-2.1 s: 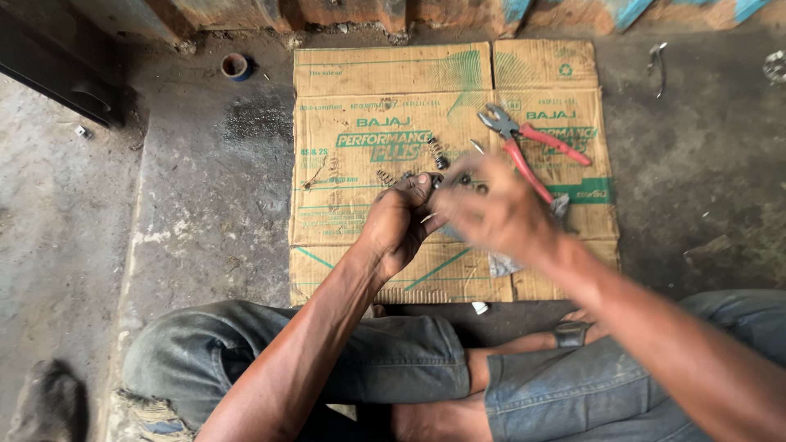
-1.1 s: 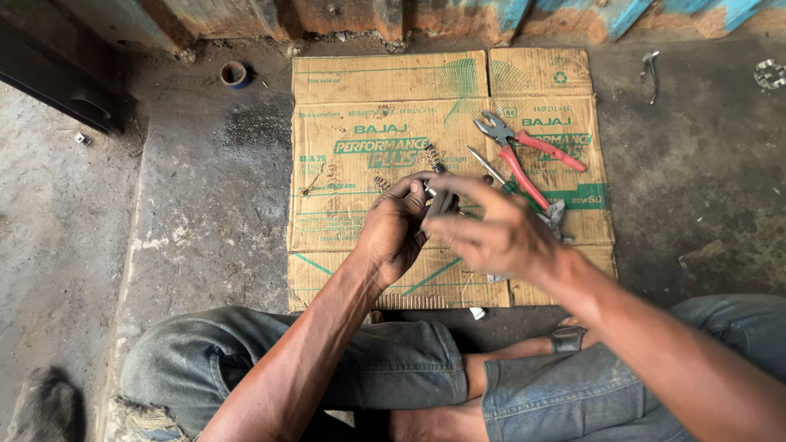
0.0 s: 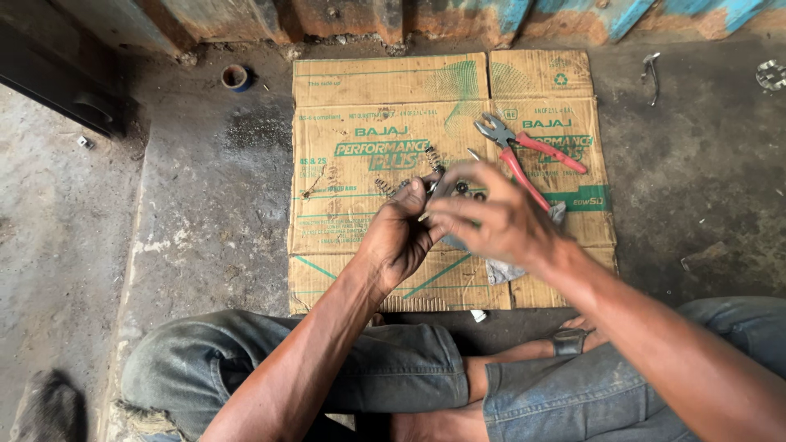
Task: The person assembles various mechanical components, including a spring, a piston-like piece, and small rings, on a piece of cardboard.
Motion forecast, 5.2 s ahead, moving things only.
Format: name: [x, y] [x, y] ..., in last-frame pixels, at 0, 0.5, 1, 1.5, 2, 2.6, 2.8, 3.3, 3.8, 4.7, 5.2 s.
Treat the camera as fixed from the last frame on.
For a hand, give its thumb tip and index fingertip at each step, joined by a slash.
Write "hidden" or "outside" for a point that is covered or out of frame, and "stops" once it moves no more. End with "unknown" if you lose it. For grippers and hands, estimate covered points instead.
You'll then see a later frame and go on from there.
silver metal piston: [432, 189] [431, 197] [432, 198] [442, 204] [434, 198] [435, 201] [433, 197] [434, 202] [429, 201] [432, 201] hidden
folded grey sandpaper strip: [441, 190] [446, 189] [434, 205] [434, 207] [441, 199] [436, 210] [444, 193] [435, 214] [443, 195] [455, 186] [449, 186]
left hand: [414, 182]/[437, 180] [416, 189]/[424, 192] [419, 186]/[436, 183] [421, 187]/[431, 189] [423, 190]/[432, 193] [427, 187]/[437, 190] [420, 194]/[426, 194] [421, 189]/[434, 189] [418, 189]/[428, 191] [420, 185]/[425, 184] [422, 185]/[431, 184]
right hand: [439, 224]/[433, 213] [439, 213]/[436, 203] [431, 234]/[427, 219] [435, 247]/[424, 237] [433, 234]/[429, 220] [434, 243]/[430, 235] [438, 224]/[437, 213] [433, 248]/[429, 235] [438, 229]/[434, 219] [439, 216]/[440, 202] [434, 213]/[432, 199]

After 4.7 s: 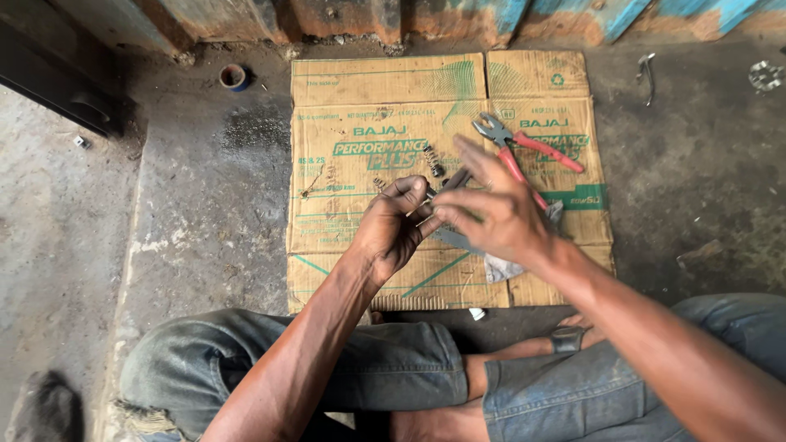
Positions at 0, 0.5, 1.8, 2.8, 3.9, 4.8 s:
folded grey sandpaper strip: [453, 183] [448, 182] [430, 211] [457, 181] [430, 208] [440, 194]
right hand: [437, 212]/[438, 199] [433, 209]/[430, 196] [426, 248]/[421, 233] [439, 208]/[439, 196] [438, 238]/[419, 236] [436, 222]/[427, 217]

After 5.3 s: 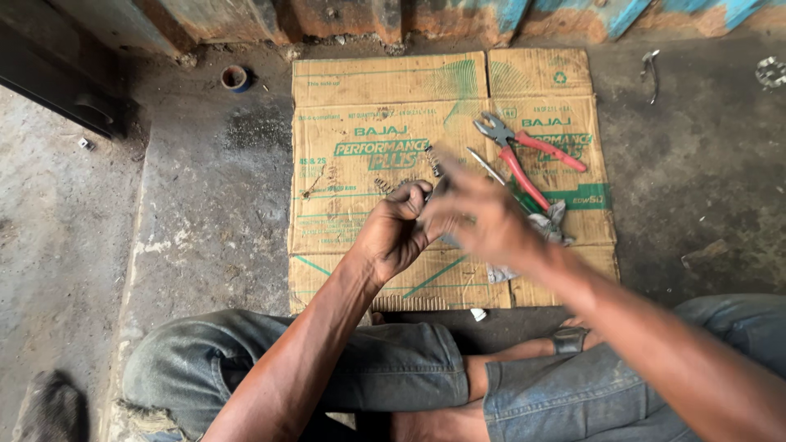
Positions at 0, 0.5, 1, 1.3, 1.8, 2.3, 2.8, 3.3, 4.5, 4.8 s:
silver metal piston: hidden hidden [445, 211] [433, 200] [430, 197] [429, 200] [444, 212] [445, 212] [432, 199] [445, 212]
folded grey sandpaper strip: [438, 192] [435, 194] [482, 141] [447, 185] [428, 212] [431, 207] [444, 188] hidden [439, 199] [441, 196]
left hand: [420, 193]/[428, 189] [427, 192]/[426, 189] [424, 188]/[438, 195] [410, 180]/[423, 184] [417, 184]/[431, 183] [425, 213]/[427, 188] [435, 209]/[433, 193] [437, 208]/[434, 191] [422, 190]/[430, 192] [423, 193]/[436, 194]
right hand: [432, 221]/[431, 222] [431, 223]/[431, 222] [477, 159]/[473, 149] [458, 186]/[446, 180] [452, 221]/[433, 225] [465, 208]/[437, 212] [469, 187]/[444, 197] [473, 191]/[444, 196] [465, 218]/[436, 225] [478, 169]/[454, 179]

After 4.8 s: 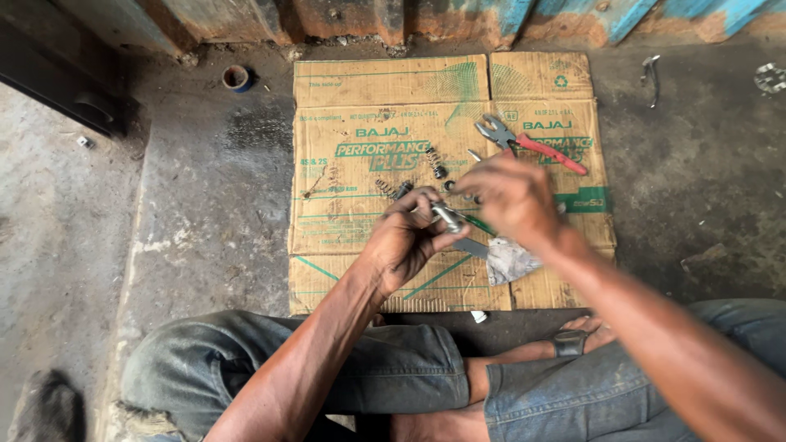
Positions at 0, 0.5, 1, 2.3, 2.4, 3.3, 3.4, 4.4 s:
silver metal piston: [447, 217] [445, 213] [445, 214] [436, 207] [435, 205] [443, 212] [438, 209] [440, 219]
folded grey sandpaper strip: [443, 202] [447, 198] hidden [442, 213] [441, 209] [475, 191] hidden hidden
right hand: [480, 175]/[456, 184] [474, 199]/[451, 198] [475, 211]/[450, 215] [466, 220]/[444, 226] [462, 219]/[435, 231] [504, 186]/[479, 182] [496, 196]/[468, 193] [468, 200]/[444, 199]

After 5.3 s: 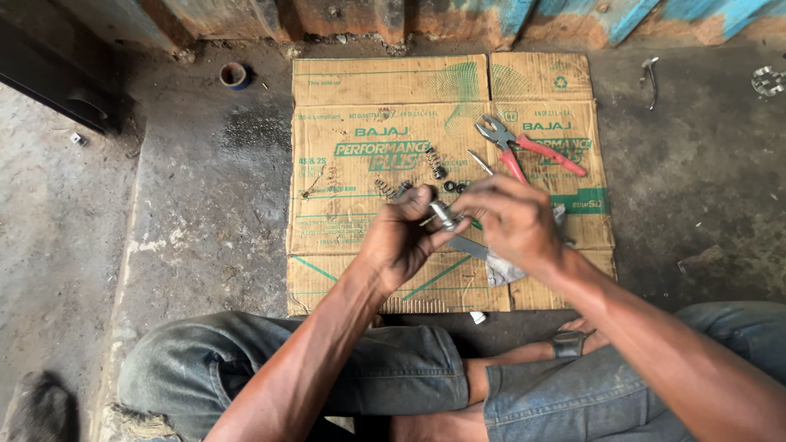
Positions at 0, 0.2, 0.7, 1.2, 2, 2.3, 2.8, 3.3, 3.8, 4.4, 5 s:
folded grey sandpaper strip: hidden [457, 201] hidden hidden [436, 230] [444, 216] [473, 199] [499, 184] [522, 171] [498, 173] [470, 194]
left hand: [425, 188]/[433, 196] [422, 184]/[441, 189] [423, 185]/[441, 191] [429, 201]/[434, 195] [421, 186]/[439, 188] [421, 190]/[439, 193] [419, 194]/[437, 197] [424, 192]/[443, 194] [500, 252]/[489, 227] [483, 241]/[479, 221] [423, 205]/[431, 192]
right hand: [479, 200]/[458, 201] [485, 197]/[466, 193] [473, 217]/[445, 230] [481, 201]/[454, 206] [472, 225]/[438, 236] [471, 214]/[442, 219] [476, 189]/[449, 193] [500, 174]/[474, 177] [520, 178]/[507, 161] [497, 177]/[485, 167] [487, 199]/[474, 189]

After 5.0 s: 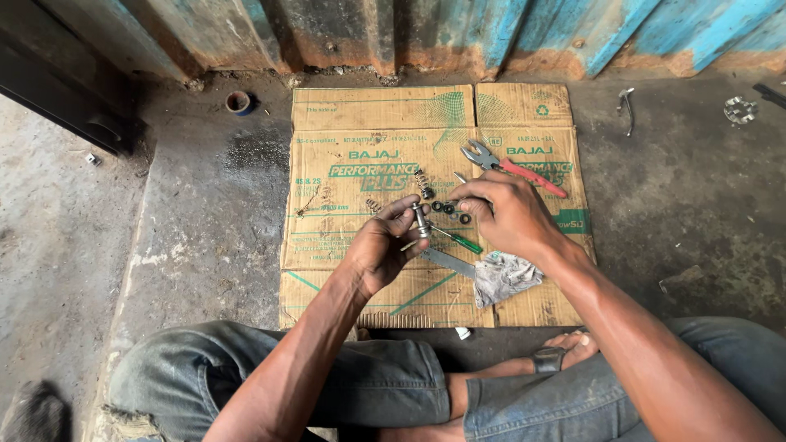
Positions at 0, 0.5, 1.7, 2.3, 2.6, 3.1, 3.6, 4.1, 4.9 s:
folded grey sandpaper strip: [452, 201] [430, 216] [418, 224] [415, 216] [418, 218] [439, 196] [421, 222] [429, 219] [459, 186]
left hand: [407, 212]/[416, 199] [407, 198]/[422, 197] [414, 200]/[423, 206] [404, 187]/[416, 196] [402, 185]/[414, 196] [407, 190]/[418, 200] [404, 189]/[414, 200] [403, 188]/[418, 199] [396, 188]/[417, 199]
right hand: [468, 207]/[456, 197] [454, 224]/[428, 225] [450, 229]/[420, 237] [441, 222]/[415, 225] [443, 214]/[418, 225] [459, 194]/[438, 193] [447, 226]/[422, 225] [454, 217]/[424, 227] [482, 181]/[462, 179]

